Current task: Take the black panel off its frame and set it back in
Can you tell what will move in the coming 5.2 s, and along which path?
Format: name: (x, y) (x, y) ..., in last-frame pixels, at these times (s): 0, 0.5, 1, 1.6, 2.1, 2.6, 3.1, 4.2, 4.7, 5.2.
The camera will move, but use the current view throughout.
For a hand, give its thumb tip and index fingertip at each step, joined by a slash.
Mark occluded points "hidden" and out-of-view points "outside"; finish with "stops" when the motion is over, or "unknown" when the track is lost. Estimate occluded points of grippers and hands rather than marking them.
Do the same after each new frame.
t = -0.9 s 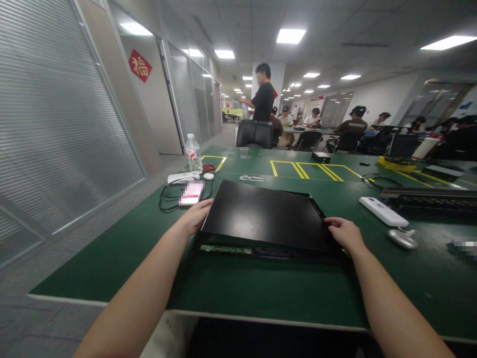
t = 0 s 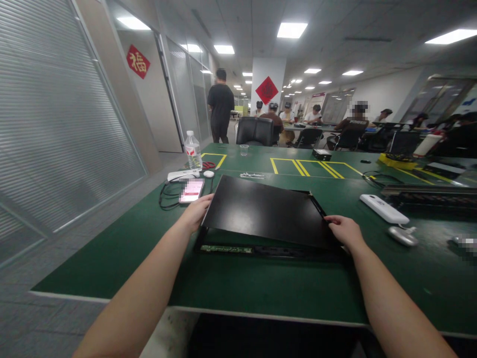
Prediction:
black flat panel: (266, 211) (266, 207) (269, 203) (284, 202) (329, 195) (357, 199) (356, 201) (354, 201) (346, 198) (338, 196)
left hand: (220, 204)/(223, 193) (221, 199)/(224, 189) (219, 199)/(222, 184) (219, 197)/(223, 192) (223, 214)/(225, 209) (226, 220)/(227, 214) (226, 220)/(227, 214) (226, 220)/(227, 214) (226, 220)/(228, 215) (224, 214)/(226, 208)
right hand: (332, 226)/(324, 220) (327, 219)/(324, 216) (328, 211)/(324, 213) (353, 205)/(330, 202) (357, 210)/(361, 207) (368, 212)/(381, 214) (367, 214)/(386, 217) (359, 214)/(371, 210) unknown

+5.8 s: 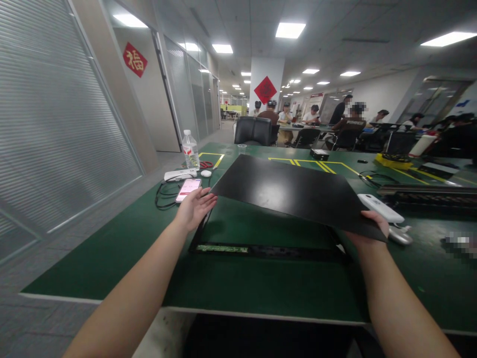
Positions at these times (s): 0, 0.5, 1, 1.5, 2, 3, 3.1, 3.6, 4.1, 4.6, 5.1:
black flat panel: (297, 191) (283, 197) (271, 200) (255, 200) (255, 200) (262, 209) (262, 209) (263, 211) stops
left hand: (202, 189)/(210, 190) (207, 189)/(220, 187) (201, 189)/(205, 182) (196, 188)/(201, 177) (196, 189)/(201, 177) (209, 198)/(212, 187) (209, 199)/(212, 188) (210, 201)/(212, 192) (212, 201)/(214, 193) (213, 204)/(216, 195) (213, 204)/(215, 197)

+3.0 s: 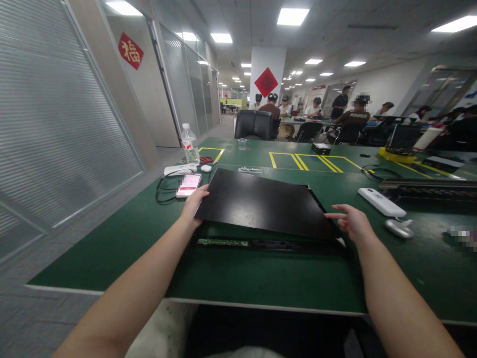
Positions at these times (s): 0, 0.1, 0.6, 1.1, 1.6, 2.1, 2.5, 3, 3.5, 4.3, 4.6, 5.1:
left hand: (209, 193)/(212, 182) (209, 194)/(212, 183) (210, 195)/(212, 187) (212, 196)/(214, 188) (213, 198)/(216, 190) (213, 199)/(215, 192) (213, 199)/(214, 192) (212, 199)/(214, 192) (212, 199)/(214, 193) (213, 199)/(214, 193) (213, 197)/(215, 190) (221, 205)/(216, 201)
right hand: (335, 207)/(333, 206) (334, 206)/(333, 206) (334, 207)/(333, 206) (329, 207)/(330, 208) (329, 212)/(326, 211) stops

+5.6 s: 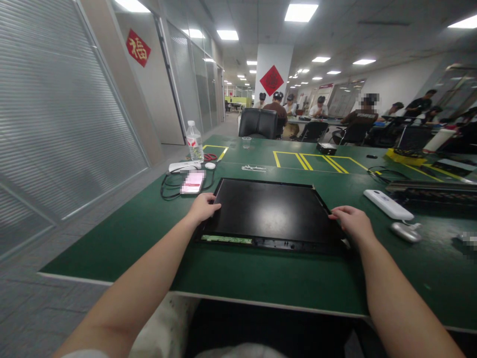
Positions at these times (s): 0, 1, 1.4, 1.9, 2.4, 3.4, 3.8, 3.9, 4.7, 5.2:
left hand: (220, 206)/(220, 204) (219, 206)/(218, 201) (221, 205)/(219, 197) (213, 204)/(208, 202) (210, 207)/(206, 211) (213, 197)/(207, 196) (217, 194)/(208, 193) (216, 193)/(208, 192) (218, 195)/(212, 186) (219, 194)/(214, 186)

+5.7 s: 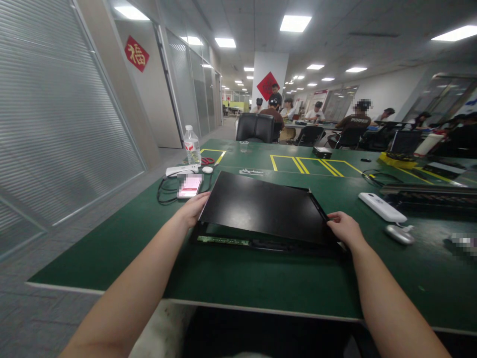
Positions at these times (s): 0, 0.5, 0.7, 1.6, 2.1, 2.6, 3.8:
black flat panel: (265, 207) (265, 207) (265, 207) (266, 204) (266, 201) (269, 194) (338, 193)
left hand: (217, 197)/(215, 193) (218, 196)/(214, 191) (219, 194)/(215, 189) (220, 196)/(221, 183) (219, 200)/(220, 178) (213, 195)/(215, 173) (221, 200)/(217, 196)
right hand: (329, 224)/(327, 219) (329, 223)/(327, 219) (329, 224)/(326, 219) (330, 223)/(327, 219) (327, 217)/(325, 213) (331, 208)/(331, 205) (358, 208)/(368, 211)

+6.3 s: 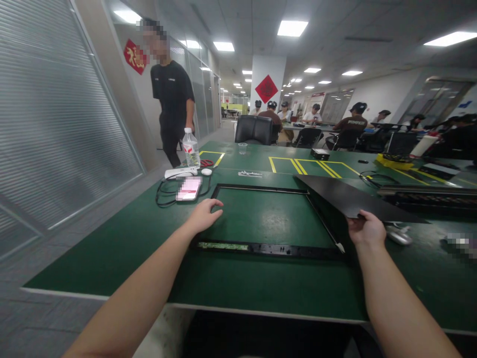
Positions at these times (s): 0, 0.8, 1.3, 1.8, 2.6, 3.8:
black flat panel: hidden (311, 193) (295, 200) (276, 204) (259, 205) (262, 207)
left hand: (221, 211)/(223, 208) (215, 196)/(212, 193) (213, 193)/(217, 194) (217, 201)/(219, 194) (209, 192)/(210, 190) (213, 202)/(213, 196)

